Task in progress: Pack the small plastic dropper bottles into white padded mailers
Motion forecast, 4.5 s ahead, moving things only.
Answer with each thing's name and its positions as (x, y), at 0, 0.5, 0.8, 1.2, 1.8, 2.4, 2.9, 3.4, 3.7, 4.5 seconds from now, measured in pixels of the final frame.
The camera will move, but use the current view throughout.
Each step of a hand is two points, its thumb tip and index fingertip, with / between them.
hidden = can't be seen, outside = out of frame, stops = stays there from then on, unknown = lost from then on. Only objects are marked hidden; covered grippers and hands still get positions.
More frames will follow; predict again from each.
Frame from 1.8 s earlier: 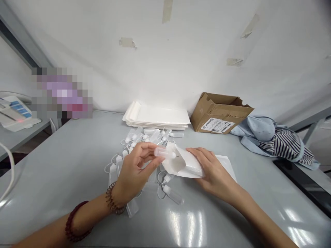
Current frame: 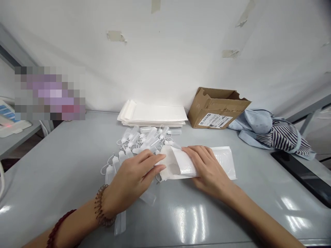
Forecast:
white padded mailer: (198, 163) (197, 163) (194, 167) (194, 171) (221, 138) (209, 153) (201, 159) (197, 169) (189, 171) (188, 166)
small plastic dropper bottle: hidden hidden hidden hidden (170, 171) (173, 174) (171, 154) hidden hidden hidden
left hand: (160, 164)/(168, 158) (160, 162)/(158, 157) (163, 170)/(167, 173) (171, 192)/(175, 205) (164, 182)/(169, 183) (160, 177)/(167, 181) (155, 157)/(159, 158) (168, 179)/(172, 195) (158, 194)/(165, 205) (157, 160)/(145, 173)
right hand: (194, 168)/(181, 150) (195, 169)/(182, 151) (192, 172)/(178, 157) (191, 177)/(175, 161) (214, 143)/(213, 126) (201, 155)/(190, 142) (197, 164)/(184, 148) (186, 176)/(173, 159) (180, 185)/(165, 166) (184, 172)/(172, 159)

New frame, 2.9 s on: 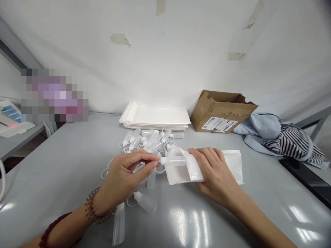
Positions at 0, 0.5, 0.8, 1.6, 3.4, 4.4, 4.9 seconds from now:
white padded mailer: (204, 166) (200, 177) (193, 178) (190, 173) (219, 192) (222, 155) (219, 156)
left hand: (157, 163)/(161, 164) (169, 188)/(174, 205) (159, 202)/(166, 215) (159, 166)/(146, 180) (169, 207)/(173, 218) (175, 206)/(182, 211) (177, 217)/(186, 219)
right hand: (200, 171)/(186, 153) (189, 183)/(175, 165) (182, 193)/(167, 172) (186, 180)/(174, 166) (179, 214)/(170, 199) (183, 145)/(187, 143) (203, 160)/(201, 149)

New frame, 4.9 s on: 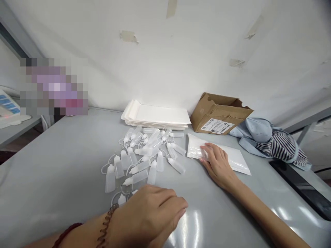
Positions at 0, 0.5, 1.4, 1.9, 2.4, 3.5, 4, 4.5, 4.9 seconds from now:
white padded mailer: (218, 154) (215, 142) stops
white padded mailer: (157, 114) (157, 114) (157, 114) (159, 114) (161, 114) (180, 164) (194, 160) (199, 161) (197, 172)
small plastic dropper bottle: (147, 196) (147, 196) (147, 196) (147, 196) (147, 196) (147, 196) (147, 196) (158, 191) (166, 170)
left hand: (180, 209)/(187, 211) (177, 202)/(184, 206) (161, 180)/(170, 183) (160, 173)/(169, 167) (160, 165)/(164, 159) unknown
right hand: (202, 158)/(201, 148) (201, 150)/(199, 138) (159, 123)/(155, 115) unknown

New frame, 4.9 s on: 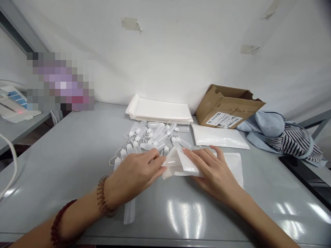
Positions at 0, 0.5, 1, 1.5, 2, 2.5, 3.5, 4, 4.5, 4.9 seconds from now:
white padded mailer: (203, 165) (205, 174) (201, 171) (201, 172) (200, 174) (200, 174) (207, 162) (204, 168) (200, 175) (202, 171)
small plastic dropper bottle: (129, 211) (129, 211) (129, 211) (148, 201) (164, 173) (172, 169) hidden hidden hidden hidden
small plastic dropper bottle: hidden hidden hidden hidden hidden hidden hidden (148, 192) (162, 173) (174, 168)
left hand: (162, 164)/(162, 163) (171, 175)/(181, 177) (136, 186)/(154, 186) (145, 211)/(148, 201) (168, 182)/(165, 180) (166, 172)/(169, 172) (154, 173)/(155, 168) (142, 194)/(140, 192) (165, 180)/(163, 174) (165, 169)/(170, 171)
right hand: (195, 166)/(184, 149) (190, 178)/(179, 157) (193, 174)/(186, 152) (192, 174)/(183, 154) (190, 177)/(181, 157) (190, 177)/(180, 157) (199, 165)/(194, 145) (195, 169)/(188, 150) (193, 177)/(182, 157) (195, 173)/(185, 153)

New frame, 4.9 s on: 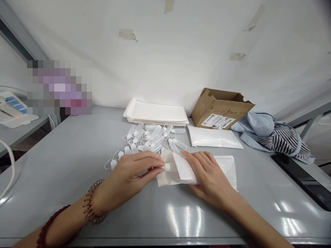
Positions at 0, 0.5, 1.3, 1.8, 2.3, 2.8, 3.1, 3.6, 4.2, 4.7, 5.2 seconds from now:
white padded mailer: (197, 170) (195, 177) (192, 180) (191, 176) (190, 170) (197, 168) (195, 175) (208, 179) (223, 132) (219, 135) (219, 135)
left hand: (161, 168)/(166, 171) (169, 185)/(170, 201) (161, 201)/(176, 211) (166, 168)/(158, 183) (162, 159)/(169, 165) (165, 179)/(177, 169) (164, 187)/(175, 180) (170, 179)/(176, 174) (196, 135)/(196, 141) (201, 130)/(198, 131) (146, 127)/(144, 130)
right hand: (190, 172)/(181, 153) (186, 183)/(174, 161) (182, 191)/(171, 167) (185, 188)/(178, 156) (184, 178)/(168, 162) (190, 177)/(176, 167) (195, 191)/(183, 188) (200, 201)/(186, 194) (199, 149)/(210, 129) (199, 152)/(208, 133) (187, 160)/(197, 134)

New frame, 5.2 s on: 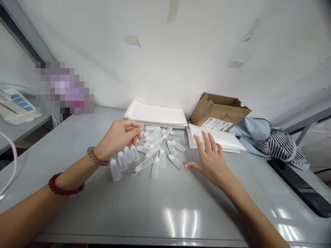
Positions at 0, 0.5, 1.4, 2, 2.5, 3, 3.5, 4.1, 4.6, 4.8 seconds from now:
white padded mailer: (156, 114) (155, 114) (157, 116) (179, 144) (184, 169) (184, 172) (185, 174) (192, 168) (191, 170) (191, 173)
small plastic dropper bottle: (144, 165) (144, 165) (144, 165) hidden hidden hidden hidden (146, 164) (154, 167) (159, 164)
left hand: (146, 129)/(144, 131) (134, 132)/(136, 134) (137, 128)/(139, 138) (157, 161)/(160, 158) (160, 186)/(155, 187) (159, 179)/(149, 185) (165, 190)/(154, 191) (144, 168)/(139, 170) (147, 177)/(143, 175) (154, 173)/(150, 171)
right hand: (184, 163)/(195, 137) (161, 121)/(160, 115) (165, 127)/(162, 124) (181, 166)/(178, 162) (177, 180)/(173, 153) (183, 182)/(173, 157) (187, 180)/(172, 160) (192, 171)/(180, 154) (190, 175)/(177, 155) (189, 178)/(175, 159)

